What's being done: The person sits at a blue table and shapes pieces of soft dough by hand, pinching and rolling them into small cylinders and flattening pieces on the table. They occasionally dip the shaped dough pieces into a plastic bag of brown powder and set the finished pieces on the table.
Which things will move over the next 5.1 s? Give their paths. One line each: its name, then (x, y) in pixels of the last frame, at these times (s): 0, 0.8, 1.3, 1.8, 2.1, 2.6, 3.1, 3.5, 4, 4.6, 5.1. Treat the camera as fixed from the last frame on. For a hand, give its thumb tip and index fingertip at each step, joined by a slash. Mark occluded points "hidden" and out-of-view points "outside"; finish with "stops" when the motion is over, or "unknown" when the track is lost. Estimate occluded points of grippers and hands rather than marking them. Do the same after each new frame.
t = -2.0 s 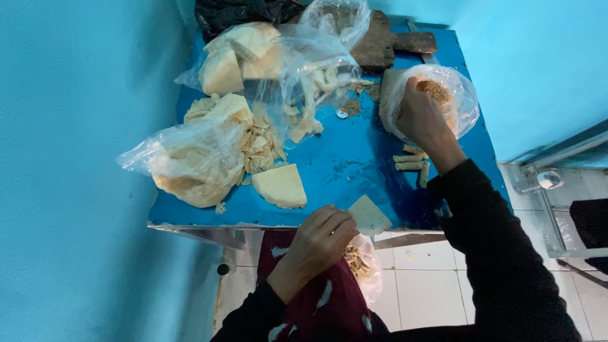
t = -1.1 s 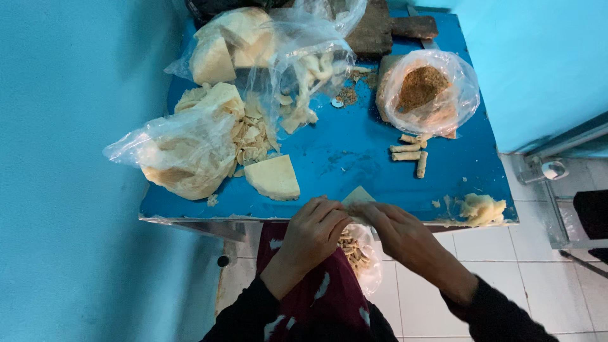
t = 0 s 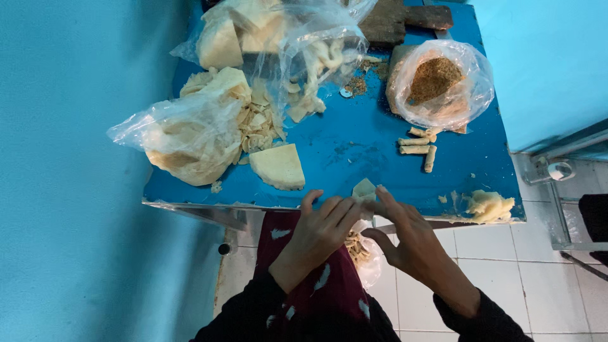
thin dough wrapper: (365, 194) (366, 192) (365, 189) (365, 199) (365, 186) (407, 129) stops
thin dough wrapper: hidden hidden hidden hidden hidden hidden (280, 162) (276, 161) (285, 170) (286, 169) (328, 165)
left hand: (352, 218)/(356, 207) (359, 204)/(357, 201) (354, 199)/(357, 193) (353, 220)/(353, 209) (371, 205)/(364, 164) (274, 182)/(263, 157) (273, 175)/(272, 155) (262, 178)/(263, 163) (276, 182)/(280, 169) (279, 185)/(283, 169) (321, 175)/(326, 167)
right hand: (369, 234)/(381, 190) (372, 207)/(379, 167) (373, 203)/(376, 163) (381, 215)/(379, 182) (388, 216)/(372, 177) (327, 171)/(329, 131) (293, 165)/(293, 112) (282, 175)/(288, 119) (294, 158)/(297, 110) (298, 156)/(309, 115) (354, 181)/(375, 145)

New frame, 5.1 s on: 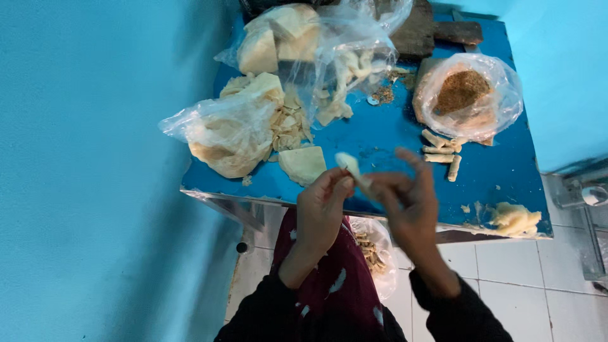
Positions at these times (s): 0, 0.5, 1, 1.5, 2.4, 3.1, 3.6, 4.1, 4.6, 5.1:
thin dough wrapper: (352, 170) (375, 189) (375, 194) (385, 196) (394, 204) (382, 199) (375, 197) (392, 199) (391, 190) (394, 193)
left hand: (345, 179)/(350, 172) (368, 198)/(369, 181) (363, 195)/(362, 193) (359, 195)/(361, 192) (368, 194)/(369, 185) (374, 195)/(375, 185) (362, 193)/(373, 194) (385, 211)/(380, 202) (386, 209)/(385, 200) (392, 214)/(389, 203)
right hand: (377, 188)/(400, 153) (380, 196)/(408, 165) (390, 198)/(413, 168) (398, 195)/(410, 169) (411, 200)/(414, 171) (395, 217)/(422, 174) (389, 219)/(411, 180) (399, 210)/(418, 181) (403, 210)/(423, 183) (403, 210)/(432, 186)

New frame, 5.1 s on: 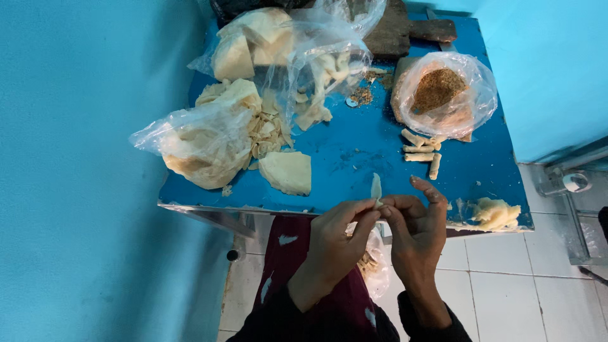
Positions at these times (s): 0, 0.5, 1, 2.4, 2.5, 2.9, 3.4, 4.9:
thin dough wrapper: (376, 191) (374, 199) (376, 197) (365, 196) (367, 197) stops
left hand: (376, 212)/(372, 201) (370, 209)/(371, 203) (366, 209)/(364, 205) (355, 220)/(356, 205) (358, 223)/(358, 210) (366, 226)/(368, 211) (362, 228)/(368, 206) (352, 198)/(341, 193)
right hand: (387, 207)/(414, 182) (386, 210)/(411, 186) (375, 216)/(411, 176) (487, 254)/(471, 207) (503, 264)/(482, 217) (484, 229)/(457, 218) (396, 186)/(373, 162) (376, 186)/(386, 160)

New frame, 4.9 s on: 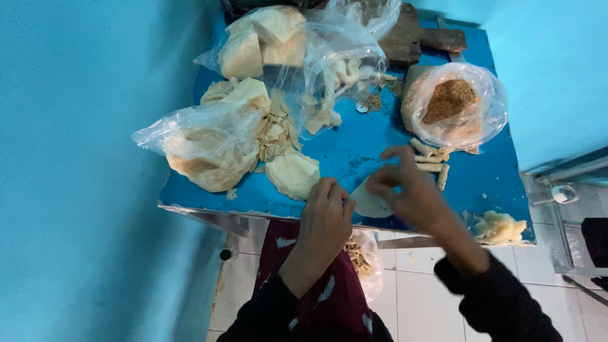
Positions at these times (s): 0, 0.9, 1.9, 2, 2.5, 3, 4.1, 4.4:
thin dough wrapper: (369, 200) (373, 196) (365, 186) (368, 188) (364, 188) (367, 197) (425, 160) (425, 160)
thin dough wrapper: (293, 173) (293, 173) (293, 173) (293, 173) (293, 173) (293, 173) (293, 173) (307, 155)
left hand: (353, 202)/(343, 197) (354, 200)/(357, 195) (355, 203)/(360, 194) (355, 208)/(358, 200) (357, 183)/(353, 180) (350, 204)/(354, 198) (302, 180)/(285, 162) (304, 180)/(285, 154)
right hand: (377, 191)/(389, 166) (398, 204)/(405, 164) (374, 197)/(373, 153) (385, 208)/(378, 169) (376, 194)/(375, 148) (378, 202)/(374, 164) (352, 176)/(357, 135) (322, 152)/(328, 115)

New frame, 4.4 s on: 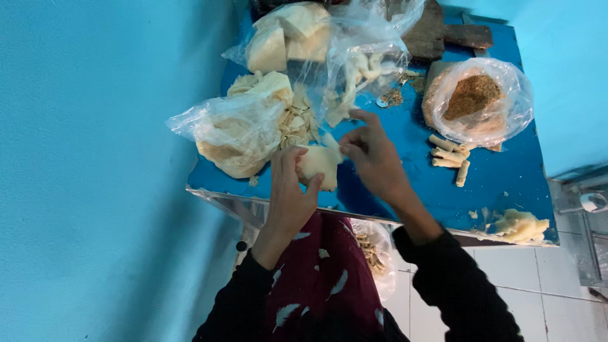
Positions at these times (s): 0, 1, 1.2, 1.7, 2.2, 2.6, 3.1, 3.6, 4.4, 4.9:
thin dough wrapper: (329, 149) (396, 194) (395, 198) (394, 201) (400, 197) (389, 203) (380, 186) (389, 198) stops
left hand: (324, 176)/(307, 149) (384, 190)/(385, 183) (383, 193)/(386, 184) (381, 193)/(384, 182) (376, 185)/(378, 172) (385, 193)/(390, 188) (376, 219)/(379, 201) (377, 230)/(384, 216) (369, 229)/(379, 216) (372, 225)/(377, 214)
right hand: (343, 148)/(350, 113) (412, 192)/(423, 156) (412, 192)/(421, 156) (409, 192)/(418, 161) (424, 186)/(434, 155) (414, 196)/(436, 153) (496, 247)/(478, 208) (459, 234)/(433, 206) (444, 212)/(412, 204) (448, 103)/(460, 83)

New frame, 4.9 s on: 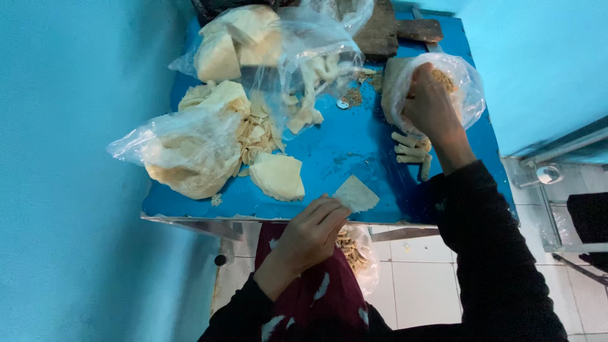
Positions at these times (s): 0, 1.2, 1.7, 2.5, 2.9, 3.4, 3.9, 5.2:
thin dough wrapper: (356, 195) (350, 195) (353, 193) (351, 185) (350, 186) (349, 184) (353, 193) (379, 158)
wedge-shaped bunch of dough wrappers: (278, 177) (278, 177) (278, 177) (278, 177) (278, 177) (278, 177) (278, 177) (341, 182)
left hand: (343, 221)/(346, 210) (334, 202)/(324, 196) (339, 196)/(337, 190) (344, 199)/(346, 196) (344, 203)/(344, 198) (339, 184)/(340, 182) (338, 205)/(339, 198) (331, 176)/(322, 166)
right hand: (405, 95)/(414, 75) (387, 219)/(371, 190) (380, 199)/(382, 165) (360, 202)/(356, 160) (365, 202)/(357, 162) (366, 186)/(357, 146) (367, 197)/(364, 162) (338, 195)/(357, 151)

